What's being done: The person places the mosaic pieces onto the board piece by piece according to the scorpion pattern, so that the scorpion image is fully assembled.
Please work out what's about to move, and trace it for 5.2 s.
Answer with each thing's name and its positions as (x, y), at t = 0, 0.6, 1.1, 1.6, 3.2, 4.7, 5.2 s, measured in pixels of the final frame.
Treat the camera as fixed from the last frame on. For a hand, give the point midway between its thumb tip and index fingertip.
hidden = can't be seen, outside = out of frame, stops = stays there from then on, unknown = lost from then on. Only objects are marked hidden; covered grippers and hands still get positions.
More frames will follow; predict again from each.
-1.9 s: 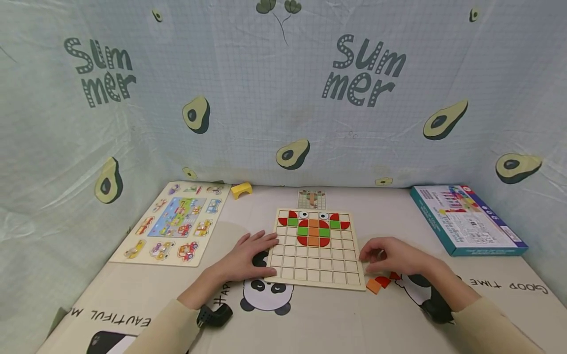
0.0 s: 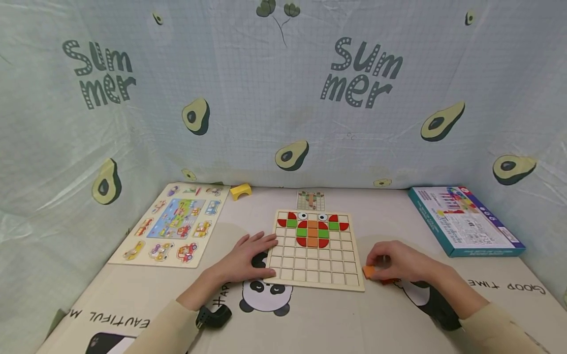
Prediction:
orange square mosaic tile: (369, 271) (345, 253) (321, 250) (315, 252) stops
right hand: (364, 271) (340, 256) (316, 253) (309, 254) (315, 251) (374, 275) (377, 278)

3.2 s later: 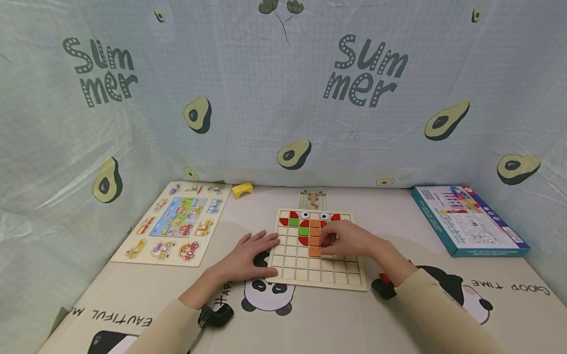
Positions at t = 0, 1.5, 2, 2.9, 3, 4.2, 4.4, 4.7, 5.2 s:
red quarter-circle mosaic tile: (384, 278) (384, 277) (384, 277) (371, 268) (365, 265) (321, 265) stops
right hand: (317, 251) (377, 275) (380, 278) (365, 270) (359, 268) (319, 263) stops

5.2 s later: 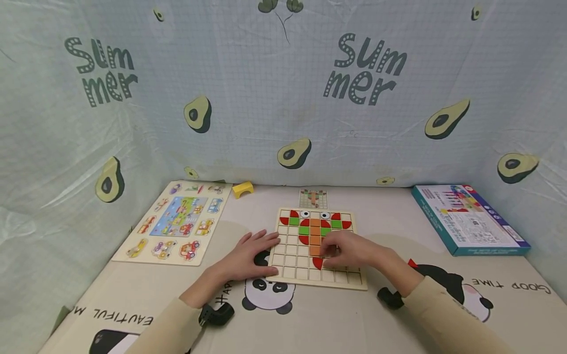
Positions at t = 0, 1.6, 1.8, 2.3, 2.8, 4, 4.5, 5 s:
right hand: (318, 262) (315, 264) (316, 264) (321, 262) (324, 261) (372, 256) (385, 263) (391, 271)

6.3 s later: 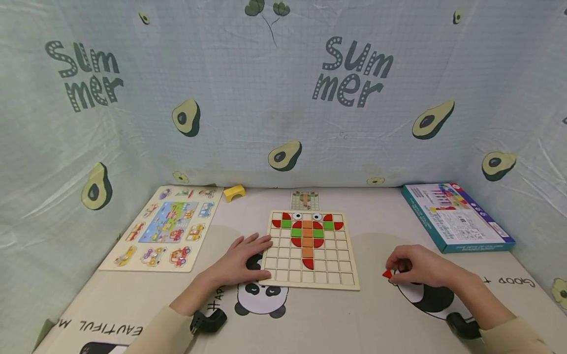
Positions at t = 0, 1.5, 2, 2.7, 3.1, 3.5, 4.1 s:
red triangle mosaic tile: (387, 274) (342, 253) (327, 255) (319, 265) stops
right hand: (384, 274) (339, 255) (325, 256) (316, 267) stops

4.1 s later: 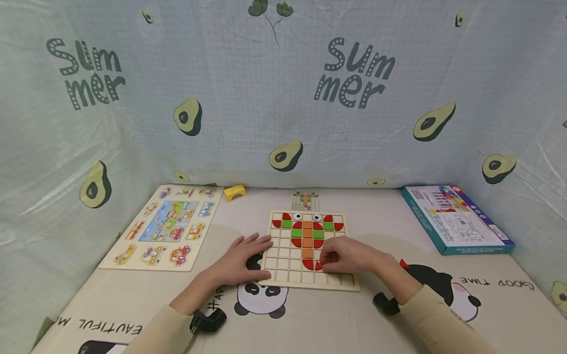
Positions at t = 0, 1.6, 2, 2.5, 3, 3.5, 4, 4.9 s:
right hand: (318, 269) (378, 253) (391, 257) (398, 262) (399, 265) (400, 267) (397, 268) (397, 272)

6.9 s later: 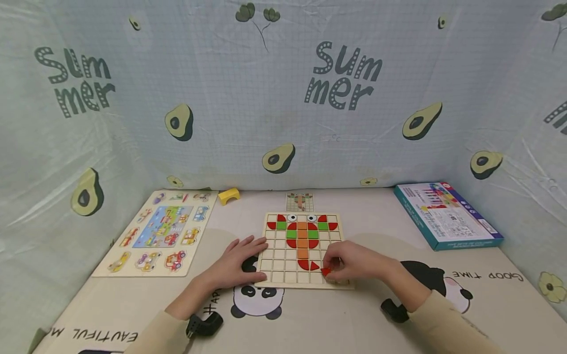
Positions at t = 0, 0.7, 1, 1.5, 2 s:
red triangle mosaic tile: (326, 271) (317, 276) stops

